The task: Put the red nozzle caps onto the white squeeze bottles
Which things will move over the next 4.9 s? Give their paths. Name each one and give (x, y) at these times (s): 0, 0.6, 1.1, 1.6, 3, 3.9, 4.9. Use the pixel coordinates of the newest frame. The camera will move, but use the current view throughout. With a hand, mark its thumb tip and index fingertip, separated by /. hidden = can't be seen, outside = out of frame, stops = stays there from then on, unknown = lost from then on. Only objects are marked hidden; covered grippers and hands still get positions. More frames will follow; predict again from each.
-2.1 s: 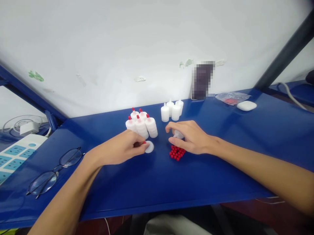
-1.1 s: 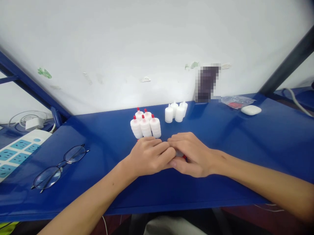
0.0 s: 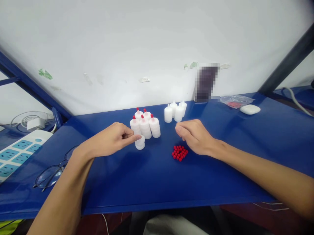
stack of white nozzle lids: (182, 142) (190, 132) (175, 133) (175, 135) hidden hidden (186, 152)
left hand: (141, 138)/(121, 140) (139, 135)/(121, 139) (142, 131)/(124, 134) (140, 136)/(125, 137) (177, 152)/(159, 160) (175, 159)/(160, 166) (177, 157)/(177, 153)
right hand: (175, 127)/(185, 138) (177, 134)/(184, 136) (175, 129)/(169, 135) (175, 131)/(171, 137) (164, 161)/(176, 161) (162, 166)/(170, 165) (175, 159)/(186, 161)

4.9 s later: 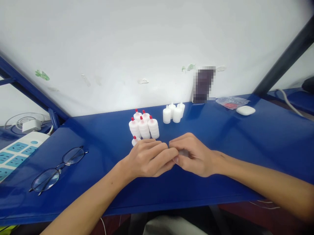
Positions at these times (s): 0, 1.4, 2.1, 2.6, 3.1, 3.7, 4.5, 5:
stack of white nozzle lids: (184, 153) (182, 137) (180, 136) hidden hidden hidden hidden (179, 128)
red nozzle cap: hidden hidden (171, 143) (174, 141) (176, 139) (156, 135) (131, 130) (131, 132)
right hand: (172, 160)/(183, 162) (173, 145)/(174, 146) (172, 142)/(171, 143) (178, 132)/(178, 141) (178, 136)/(183, 142) (177, 146)/(183, 150) (174, 129)/(166, 131) (176, 129)/(168, 127)

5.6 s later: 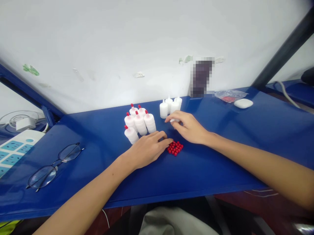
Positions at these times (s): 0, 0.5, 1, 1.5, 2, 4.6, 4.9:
stack of white nozzle lids: (175, 121) (172, 129) hidden hidden hidden hidden hidden
stack of white nozzle lids: (175, 107) (175, 107) (175, 107) (175, 107) (175, 107) (174, 121) (174, 119)
red nozzle cap: hidden (169, 134) (155, 129) (138, 124) (119, 118) (124, 123) (124, 123)
left hand: (166, 145)/(173, 141) (165, 137)/(170, 133) (162, 136)/(167, 134) (165, 138)/(170, 135) (126, 118)/(123, 123) unknown
right hand: (173, 122)/(165, 123) (169, 135)/(166, 135) (165, 136)/(167, 138) (164, 138)/(167, 139) (177, 111)/(174, 100) (172, 122)/(169, 121) (172, 123)/(167, 122)

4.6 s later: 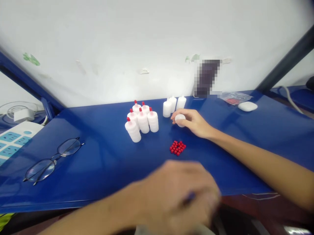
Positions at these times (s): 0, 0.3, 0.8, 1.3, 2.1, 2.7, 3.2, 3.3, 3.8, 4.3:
stack of white nozzle lids: (180, 119) (180, 119) (180, 120) (179, 122) (180, 130) (182, 127) (183, 125) (187, 123) (189, 130) (188, 127)
white nozzle lid: hidden hidden hidden hidden hidden hidden (167, 136) (161, 140) hidden hidden
red nozzle cap: hidden hidden hidden hidden (172, 132) (166, 132) (161, 132) (158, 136) hidden hidden
right hand: (176, 121)/(172, 120) (176, 122)/(171, 120) (174, 123)/(169, 120) (174, 124)/(172, 124) (171, 135)/(178, 134) (172, 136)/(181, 138) (170, 129)/(174, 129) (173, 127)/(178, 126) (186, 139)/(182, 142) (180, 138)/(177, 139)

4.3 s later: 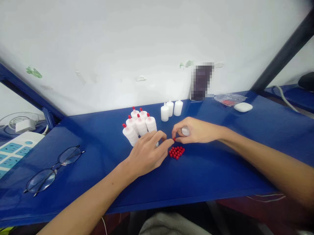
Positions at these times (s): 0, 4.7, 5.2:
stack of white nozzle lids: (185, 131) (179, 135) (179, 135)
red nozzle cap: (174, 139) (152, 136) (152, 136)
left hand: (166, 145)/(172, 142) (227, 219)/(213, 213) (166, 149)/(169, 142)
right hand: (178, 142)/(175, 142) (170, 146)/(168, 144) (174, 145)/(170, 144)

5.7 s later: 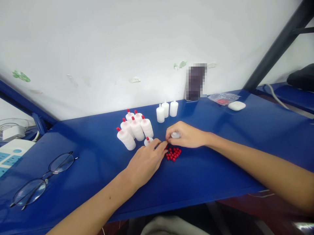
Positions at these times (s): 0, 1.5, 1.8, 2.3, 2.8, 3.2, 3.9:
stack of white nozzle lids: (175, 135) (172, 143) (173, 136) (173, 126) hidden hidden (171, 144)
white nozzle lid: hidden hidden hidden (151, 126) (148, 135) (148, 136) (147, 140)
red nozzle cap: hidden hidden hidden (142, 127) (143, 132) (144, 133) (145, 136)
left hand: (165, 150)/(167, 142) (166, 150)/(170, 149) (167, 151)/(173, 147) (143, 131)/(144, 126) (143, 135)/(146, 133) (154, 142)/(158, 139) (163, 153)/(172, 151)
right hand: (171, 140)/(170, 145) (164, 151)/(165, 150) (167, 151)/(166, 150) (169, 126)/(164, 124) (171, 123)/(175, 133) (164, 136)/(166, 141) (163, 153)/(169, 153)

